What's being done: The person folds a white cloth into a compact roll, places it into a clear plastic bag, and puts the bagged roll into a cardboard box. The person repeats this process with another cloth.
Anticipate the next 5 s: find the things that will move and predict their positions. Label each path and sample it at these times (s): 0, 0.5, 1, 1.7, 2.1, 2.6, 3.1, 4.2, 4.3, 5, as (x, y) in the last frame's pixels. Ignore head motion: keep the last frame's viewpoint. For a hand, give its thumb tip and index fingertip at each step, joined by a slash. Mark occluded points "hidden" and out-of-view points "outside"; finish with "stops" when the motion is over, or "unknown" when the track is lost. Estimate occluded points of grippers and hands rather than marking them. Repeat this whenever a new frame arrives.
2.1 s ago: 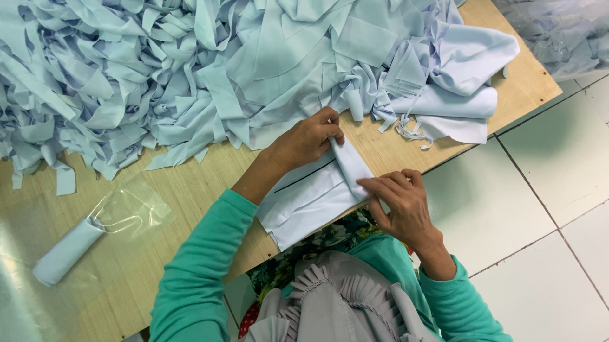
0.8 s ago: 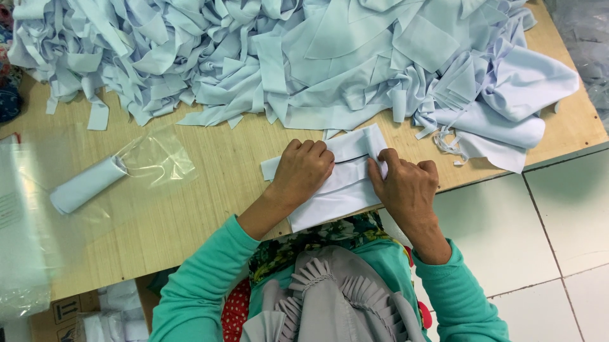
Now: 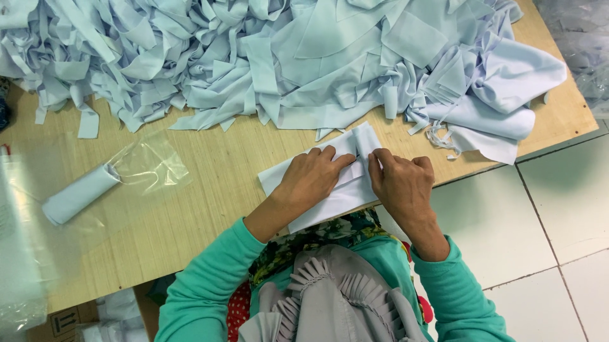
white cloth with a dark line: (333, 181) (337, 181) (332, 185) (322, 187) (326, 188) (327, 187) (334, 175) (320, 167) (320, 167) (321, 172)
left hand: (336, 168)/(348, 159) (338, 168)/(352, 158) (339, 171)/(349, 163) (324, 175)/(342, 157) (325, 176)/(339, 158) (325, 158)/(338, 147) (312, 151)/(311, 139) (300, 153)/(299, 139) (300, 154)/(299, 139) (299, 158)/(302, 146)
right hand: (373, 160)/(377, 161) (370, 160)/(390, 160) (361, 166)/(366, 165) (341, 188)/(341, 179) (361, 188)/(376, 181) (354, 191)/(374, 191) (356, 140)/(359, 131) (328, 171)/(338, 171) (329, 169)/(338, 171) (339, 171)/(335, 169)

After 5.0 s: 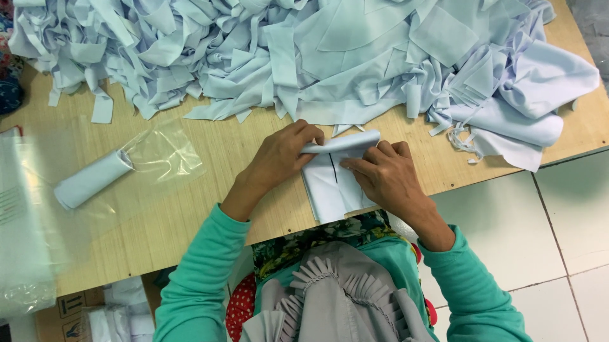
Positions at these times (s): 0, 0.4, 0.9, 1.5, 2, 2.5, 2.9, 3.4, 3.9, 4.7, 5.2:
white cloth with a dark line: (337, 169) (343, 175) (347, 178) (342, 180) (340, 174) (340, 177) (340, 177) (334, 177) (333, 177) stops
left hand: (315, 154)/(319, 142) (318, 159)/(320, 163) (312, 180)/(321, 170) (319, 177)/(318, 163) (309, 166)/(317, 155) (304, 172)/(307, 175) (313, 174)/(314, 171) (313, 180)/(320, 170) (319, 208)/(313, 200) (334, 197)/(325, 198) (336, 197)/(330, 187)
right hand: (355, 169)/(351, 167) (361, 171)/(355, 171) (406, 158)/(394, 156) (357, 166)/(359, 146) (358, 157)/(354, 145) (369, 166)/(359, 166) (361, 168)/(359, 162) (354, 173)/(351, 177) (359, 179)/(355, 181) (341, 171)/(340, 160) (336, 174)/(338, 156)

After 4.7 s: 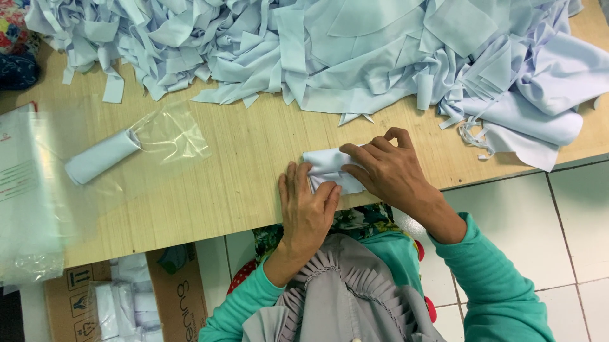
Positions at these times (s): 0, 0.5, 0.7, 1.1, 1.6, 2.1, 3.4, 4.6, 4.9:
white cloth with a dark line: (335, 167) (334, 167) (334, 168) (333, 171) (333, 172) (334, 177) (353, 182) (295, 175) (250, 144)
left hand: (339, 188)/(329, 188) (340, 187)/(335, 178) (340, 188)/(335, 177) (341, 187)/(327, 186) (334, 189)/(337, 180) (336, 194)/(338, 190) (343, 219)/(340, 186) (286, 189)/(278, 173) (181, 153)/(173, 142)
right hand: (347, 162)/(346, 150) (342, 165)/(345, 147) (341, 165)/(344, 150) (341, 168)/(344, 160) (343, 169)/(343, 164) (349, 175)/(344, 176) (410, 182)/(400, 163) (308, 180)/(300, 163) (252, 149)/(248, 136)

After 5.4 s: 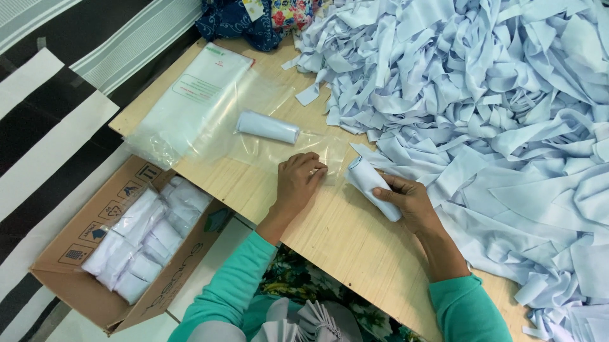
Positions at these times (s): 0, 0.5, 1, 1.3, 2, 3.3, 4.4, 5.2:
white cloth with a dark line: (374, 188) (368, 201) (377, 187) (363, 195) (347, 191) (326, 191) (288, 152) (270, 144)
clear plastic bag: (287, 148) (295, 155) (297, 156) (296, 156) (297, 161) (310, 171) (302, 157) (297, 153)
left hand: (323, 169)/(324, 167) (327, 172)/(328, 175) (330, 178)/(332, 180) (328, 176)/(331, 178) (341, 193)/(344, 190) (320, 171)/(319, 151) (316, 172)/(319, 150) (315, 172)/(316, 149)
right hand: (368, 191)/(370, 175) (366, 204)/(369, 186) (374, 189)/(379, 174) (364, 197)/(366, 182) (338, 185)/(337, 174) (348, 208)/(331, 177) (326, 179)/(326, 170) (302, 169)/(302, 155)

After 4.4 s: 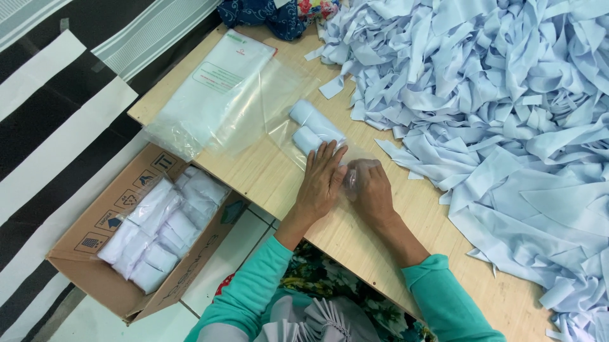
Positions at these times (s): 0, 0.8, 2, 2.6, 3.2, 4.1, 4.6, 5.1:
white cloth with a dark line: (314, 146) (295, 138) (341, 175) (345, 183) (343, 185) (344, 199) (339, 200) (344, 214)
rolled white cloth: (318, 123) (318, 123) (369, 169) (374, 180) (372, 185) (373, 195) (370, 194) (374, 207)
clear plastic bag: (325, 152) (320, 147) (356, 196) (356, 209) (351, 209) (355, 218) (352, 206) (354, 213)
left hand: (344, 169)/(346, 146) (343, 169)/(344, 145) (354, 215)/(360, 187) (344, 253)/(362, 221) (323, 242)/(335, 237) (336, 243)/(348, 241) (334, 231)/(339, 233) (332, 224)/(339, 238)
right hand: (351, 176)/(352, 167) (326, 165)/(327, 150) (423, 232)/(407, 236) (381, 248)/(368, 218) (377, 250)/(362, 230) (388, 249)/(368, 242) (399, 228)/(386, 231) (390, 213)/(383, 220)

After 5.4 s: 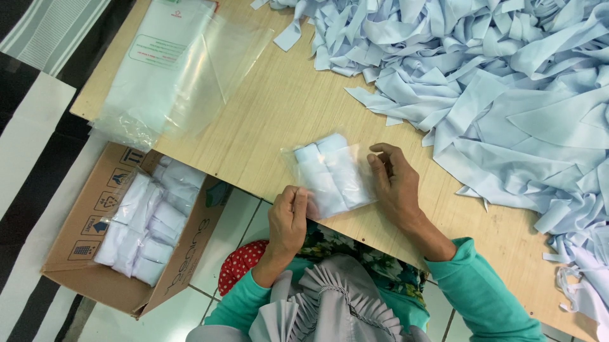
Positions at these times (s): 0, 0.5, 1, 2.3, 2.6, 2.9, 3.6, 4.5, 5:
white cloth with a dark line: (319, 181) (298, 185) (260, 202) (125, 183) (130, 180) (136, 178) (139, 172) hidden hidden
rolled white cloth: (344, 171) (317, 172) (263, 192) (130, 197) (134, 190) (139, 187) (142, 183) hidden hidden
clear plastic bag: (331, 177) (310, 178) (270, 192) (138, 189) (142, 184) (147, 182) (151, 176) hidden hidden
left hand: (301, 189)/(313, 202) (290, 187)/(304, 200) (236, 213)/(239, 207) (122, 194)/(113, 204) (121, 184)/(92, 192) (129, 188)/(94, 185) (133, 187)/(120, 175) (453, 175)/(472, 171) (584, 139)/(600, 119)
right hand: (375, 153)/(375, 148) (331, 211)/(318, 200) (284, 210)/(260, 198) (159, 201)/(142, 186) (170, 204)/(148, 193) (175, 204)/(155, 192) (167, 201)/(165, 197) (544, 233)/(543, 216) outside

